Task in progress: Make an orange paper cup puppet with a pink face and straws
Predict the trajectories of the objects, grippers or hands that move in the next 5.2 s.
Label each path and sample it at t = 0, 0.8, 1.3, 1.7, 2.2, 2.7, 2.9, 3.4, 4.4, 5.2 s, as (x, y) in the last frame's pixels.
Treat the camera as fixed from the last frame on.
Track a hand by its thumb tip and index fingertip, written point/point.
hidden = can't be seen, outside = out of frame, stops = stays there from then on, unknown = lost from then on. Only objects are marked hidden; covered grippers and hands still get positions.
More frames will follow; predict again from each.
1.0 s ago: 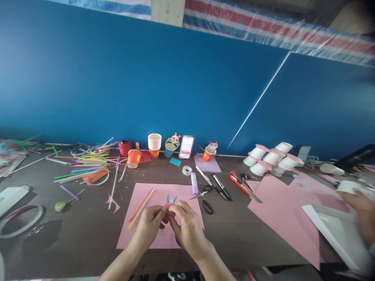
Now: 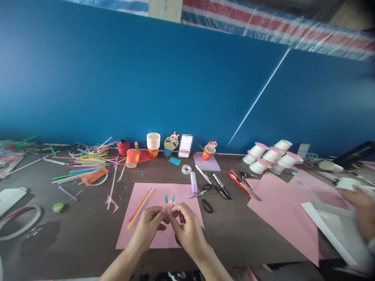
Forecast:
left hand: (168, 207)/(172, 217) (168, 207)/(171, 215) (168, 213)/(165, 218) (168, 212)/(169, 217) (170, 207)/(173, 214) (170, 211)/(174, 214) (171, 212)/(175, 213) (169, 209)/(173, 217) (168, 208)/(168, 214) (166, 211)/(168, 210)
right hand: (174, 215)/(172, 217) (172, 207)/(174, 200) (171, 214)/(170, 204) (173, 212)/(172, 202) (176, 209)/(175, 213) (176, 211)/(175, 214) (176, 212)/(175, 215) (175, 210)/(176, 216) (178, 209)/(183, 215) (178, 208)/(175, 203)

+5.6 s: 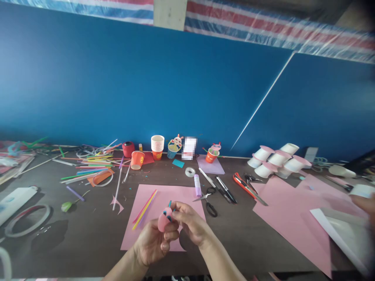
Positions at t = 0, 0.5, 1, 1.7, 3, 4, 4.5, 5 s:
pink paper face with teal antennae: (165, 219) (183, 211) (183, 201) (178, 194) (181, 203) (180, 193) (178, 186) (176, 181)
bunch of pink, yellow and purple straws: (145, 209) (143, 212) (167, 220) (172, 227) (173, 241) (172, 227) (171, 212) (175, 208)
left hand: (170, 221)/(168, 223) (154, 198)/(153, 194) (173, 203)/(173, 203) (179, 207)/(179, 206) (184, 213)/(183, 207) (183, 202)/(182, 196) (179, 189)/(179, 191) (179, 188)/(180, 186)
right hand: (171, 213)/(169, 214) (183, 207)/(186, 213) (186, 196)/(187, 197) (181, 191)/(182, 188) (185, 197)/(184, 186) (182, 189)/(180, 180) (181, 182)/(180, 175) (179, 182)/(181, 188)

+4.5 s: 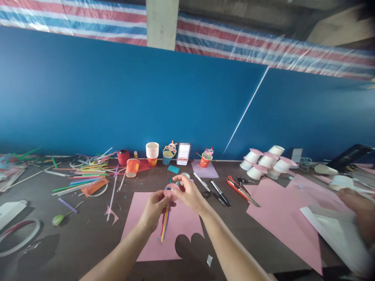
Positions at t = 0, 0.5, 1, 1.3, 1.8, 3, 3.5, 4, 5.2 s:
bunch of pink, yellow and purple straws: (165, 218) (169, 214) (170, 214) (169, 211) (172, 216) (174, 217) (172, 219) (169, 216) (174, 212)
left hand: (173, 194)/(174, 196) (173, 193)/(174, 191) (175, 197)/(174, 191) (174, 196)/(173, 190) (176, 198)/(173, 190) (178, 206)/(178, 206) (175, 209)/(175, 210) (174, 212)/(175, 214) (166, 213)/(166, 211)
right hand: (175, 188)/(174, 181) (173, 188)/(176, 193) (174, 190)/(174, 193) (174, 190)/(174, 194) (172, 189)/(172, 192) (171, 190)/(174, 197) (168, 196)/(171, 202) (165, 200)/(165, 208) (173, 202)/(174, 211)

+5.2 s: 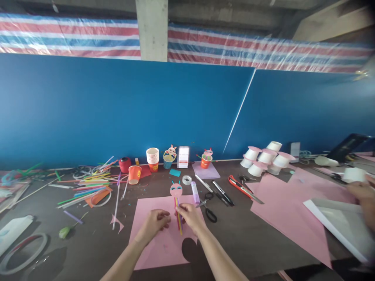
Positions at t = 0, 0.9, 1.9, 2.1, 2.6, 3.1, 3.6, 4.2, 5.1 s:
pink paper face with teal antennae: (176, 190) (175, 195) (185, 187) (180, 196) (174, 203) (174, 206) (174, 206) (171, 208) (165, 202)
bunch of pink, yellow and purple straws: (178, 215) (179, 220) (173, 204) (169, 206) (167, 211) (167, 213) (167, 214) (166, 215) (167, 219)
orange paper cup: (134, 174) (140, 173) (166, 214) (165, 215) (163, 217) (163, 218) (163, 218) (163, 219) (169, 221)
left hand: (170, 217)/(171, 216) (144, 180)/(136, 172) (164, 221)/(163, 205) (165, 221)/(163, 205) (167, 226)/(162, 209) (165, 226)/(162, 210) (162, 227)/(162, 211) (166, 227)/(162, 212) (167, 211)/(167, 207)
right hand: (176, 206)/(178, 215) (177, 211)/(176, 206) (174, 200)/(176, 196) (171, 204)/(171, 199) (168, 210)/(166, 209) (168, 214)/(164, 210) (169, 213)/(166, 211) (168, 213)/(166, 211) (179, 211)/(174, 204)

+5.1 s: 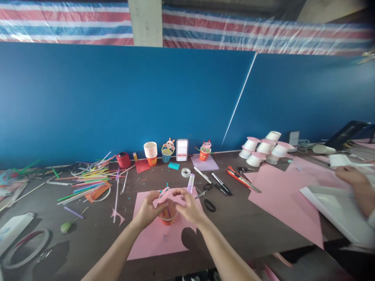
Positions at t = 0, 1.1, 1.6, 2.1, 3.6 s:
pink paper face with teal antennae: (163, 195) (141, 188) (143, 193) (157, 199) (158, 198)
bunch of pink, yellow and purple straws: (166, 211) (150, 195) (153, 201) (163, 205) (164, 203)
left hand: (166, 203)/(166, 199) (158, 195)/(159, 196) (162, 200)/(159, 201) (165, 201)/(163, 199) (168, 201)/(170, 202)
right hand: (178, 203)/(173, 196) (164, 214)/(166, 199) (167, 214)/(171, 198) (169, 218)/(172, 193) (177, 201)/(174, 195)

